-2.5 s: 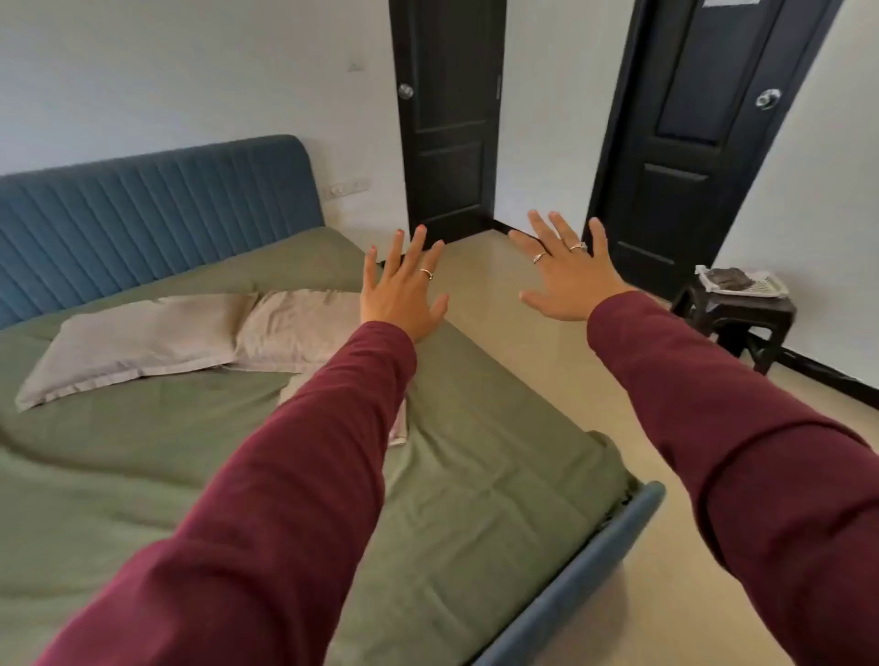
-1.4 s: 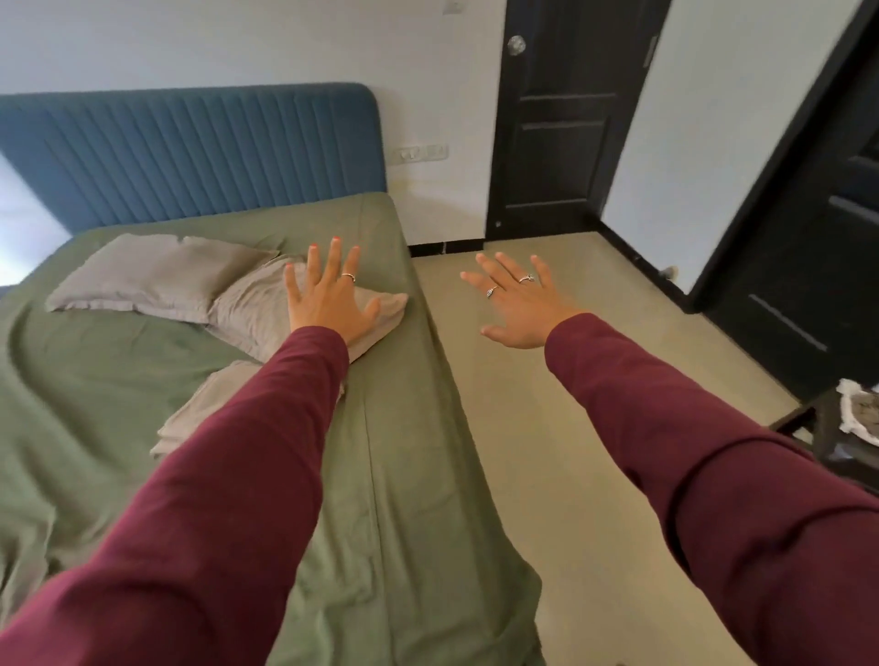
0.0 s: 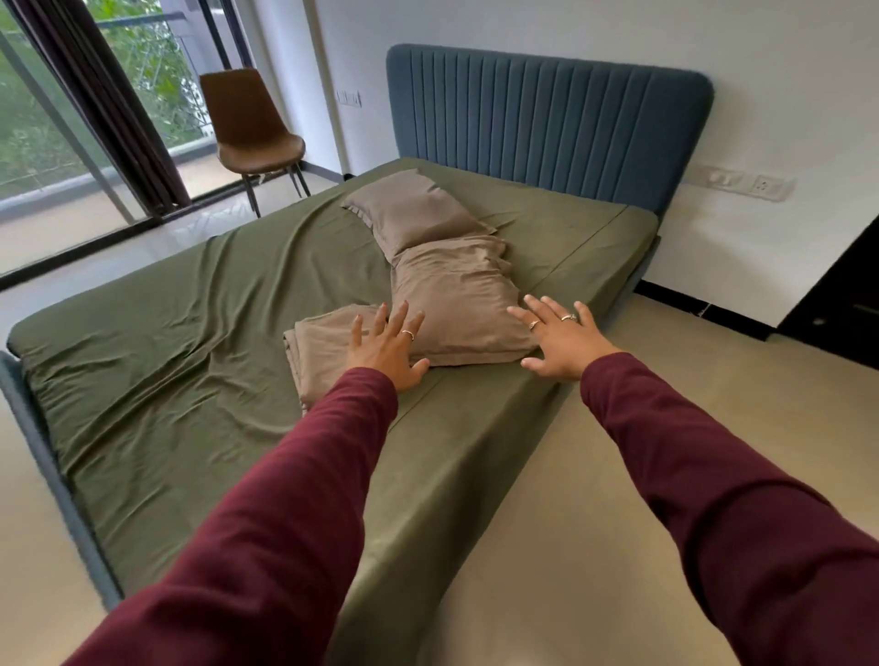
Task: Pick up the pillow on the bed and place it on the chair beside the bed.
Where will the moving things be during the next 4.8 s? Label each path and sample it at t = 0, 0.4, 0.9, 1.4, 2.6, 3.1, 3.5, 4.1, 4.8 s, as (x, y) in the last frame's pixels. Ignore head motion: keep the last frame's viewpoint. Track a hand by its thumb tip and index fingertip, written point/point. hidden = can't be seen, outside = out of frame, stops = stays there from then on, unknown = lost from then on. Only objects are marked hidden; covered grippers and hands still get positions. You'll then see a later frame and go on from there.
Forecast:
beige pillow: (457, 302) (457, 302) (457, 302) (457, 302) (451, 306) (363, 420) (205, 595) outside outside
left hand: (428, 356)/(420, 305) (442, 285)/(428, 249) (446, 264)/(433, 242) (429, 279)/(411, 271) (400, 235)/(382, 255) (195, 390)/(184, 437) outside outside outside
right hand: (523, 358)/(512, 301) (520, 288)/(508, 248) (501, 268)/(495, 244) (488, 274)/(499, 267) (489, 242)/(497, 263) (339, 267)/(355, 292) (98, 424)/(145, 425) outside outside

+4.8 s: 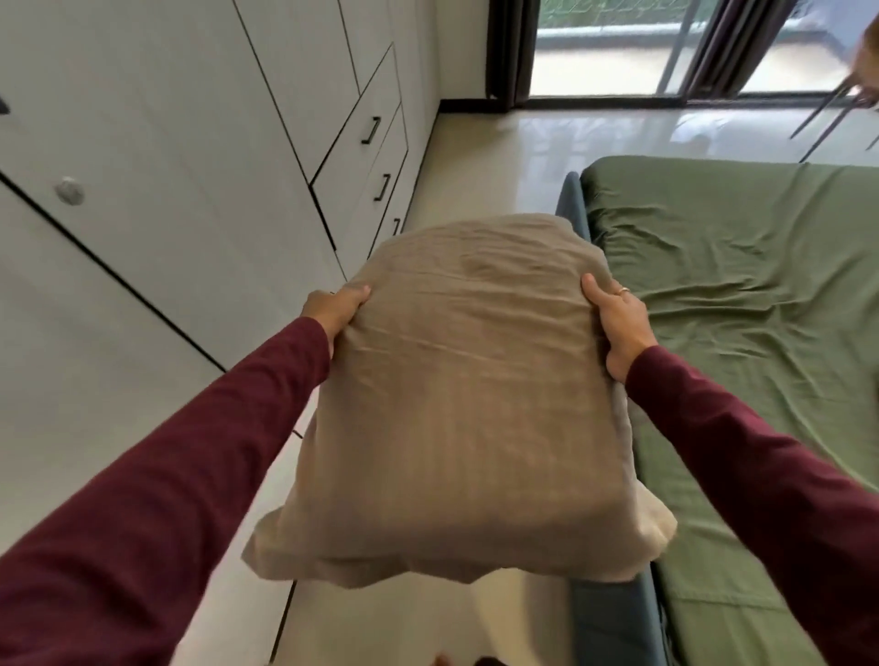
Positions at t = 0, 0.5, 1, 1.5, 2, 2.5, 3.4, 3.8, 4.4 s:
beige pillow: (474, 398) (471, 202) (467, 79) (492, 25) outside outside outside outside outside
left hand: (373, 278)/(346, 297) (390, 107)/(396, 118) (405, 17)/(410, 26) outside outside outside outside outside outside
right hand: (579, 275)/(577, 275) (588, 121)/(574, 129) (544, 14)/(538, 18) outside outside outside outside outside outside

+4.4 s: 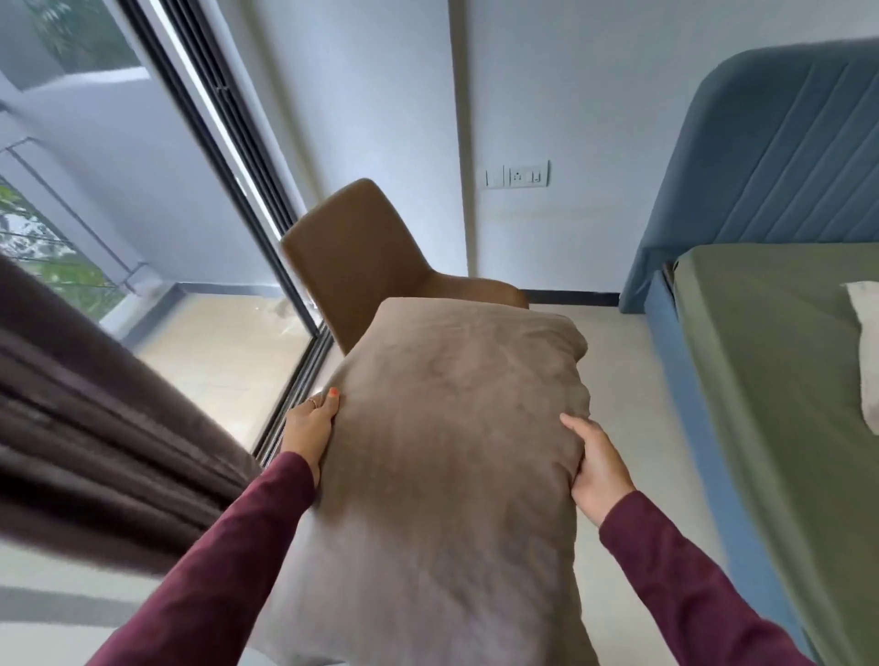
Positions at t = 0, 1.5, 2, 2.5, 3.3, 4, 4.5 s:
beige pillow: (446, 481) (446, 315) stops
left hand: (337, 390)/(348, 395) (417, 309)/(417, 310) (463, 313)/(462, 309) (638, 345)/(637, 335) (806, 280)/(808, 282) outside outside
right hand: (555, 416)/(554, 411) (438, 320)/(455, 319) (488, 332)/(510, 330) (700, 403)/(733, 402) (864, 337)/outside outside outside

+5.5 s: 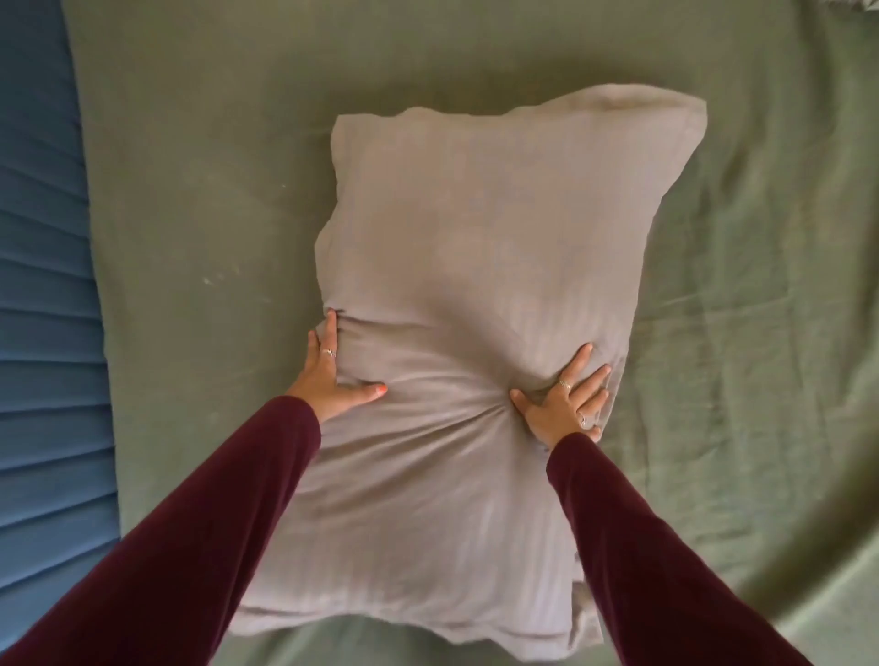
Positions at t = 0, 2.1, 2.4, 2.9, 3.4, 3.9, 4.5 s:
beige pillow: (460, 371) outside hidden hidden outside hidden hidden
right hand: (511, 388)/(590, 350) outside outside outside outside outside outside

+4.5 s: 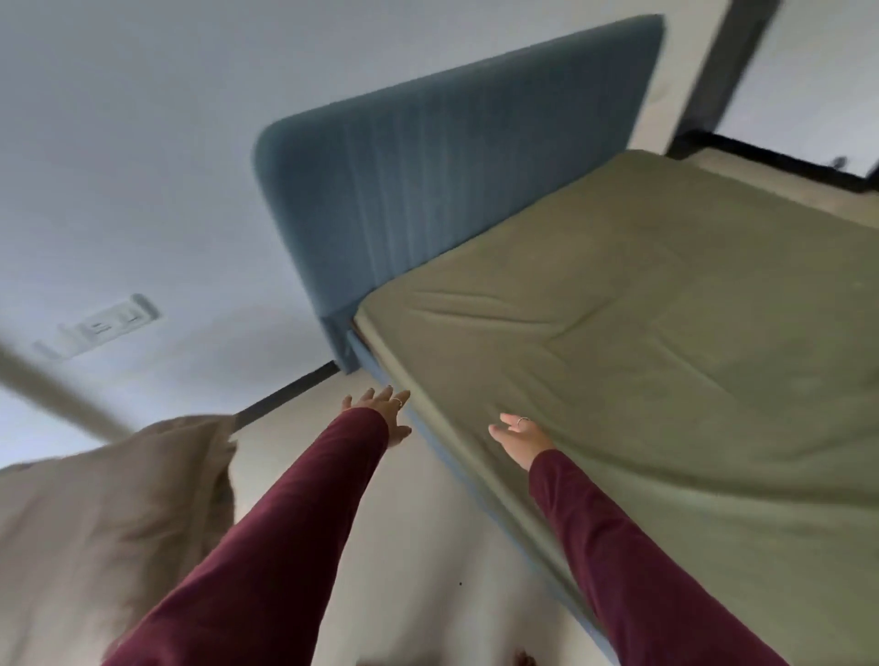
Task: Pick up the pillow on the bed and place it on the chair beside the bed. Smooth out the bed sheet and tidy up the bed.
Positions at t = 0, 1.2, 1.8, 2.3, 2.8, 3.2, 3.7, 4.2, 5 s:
olive green bed sheet: (700, 371) (700, 371) (700, 371) (700, 371) (700, 371) (700, 371) (529, 275) (536, 282) (527, 274)
left hand: (408, 427)/(407, 386) (491, 334)/(497, 306) (398, 273)/(406, 255) (430, 229)/(444, 217) (463, 238)/(477, 238) (477, 235)/(481, 231) (478, 238)/(484, 229) (477, 233)/(483, 236) (473, 240)/(476, 242)
right hand: (490, 431)/(500, 421) (567, 338)/(575, 335) (459, 272)/(469, 273) (472, 248)/(479, 253) (482, 267)/(488, 269) (465, 257)/(473, 265) (450, 255)/(461, 268) (440, 270)/(450, 268) (449, 256)/(451, 256)

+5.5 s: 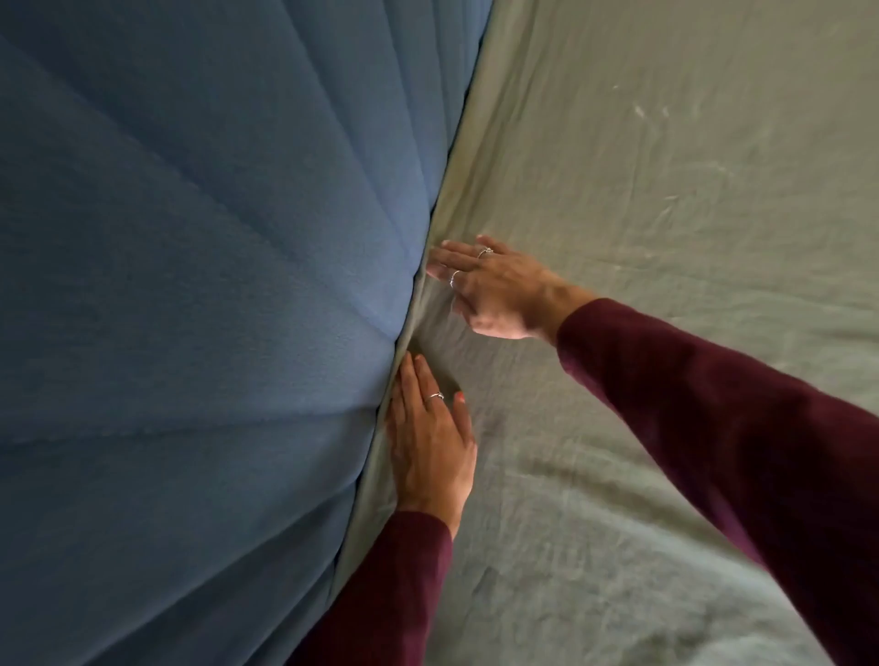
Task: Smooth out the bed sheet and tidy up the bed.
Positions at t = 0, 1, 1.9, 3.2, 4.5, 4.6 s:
olive green bed sheet: (646, 275) (623, 294) (620, 511) (670, 247) (659, 132) (661, 132)
left hand: (455, 393)/(418, 362) (431, 382)/(397, 346) outside (493, 235)/(482, 186) (492, 184)/(447, 177) (487, 178)/(448, 174)
right hand: (450, 290)/(424, 252) (435, 285)/(413, 274) outside/(327, 606) (527, 255)/(518, 256) (462, 126)/(463, 94) (457, 119)/(464, 105)

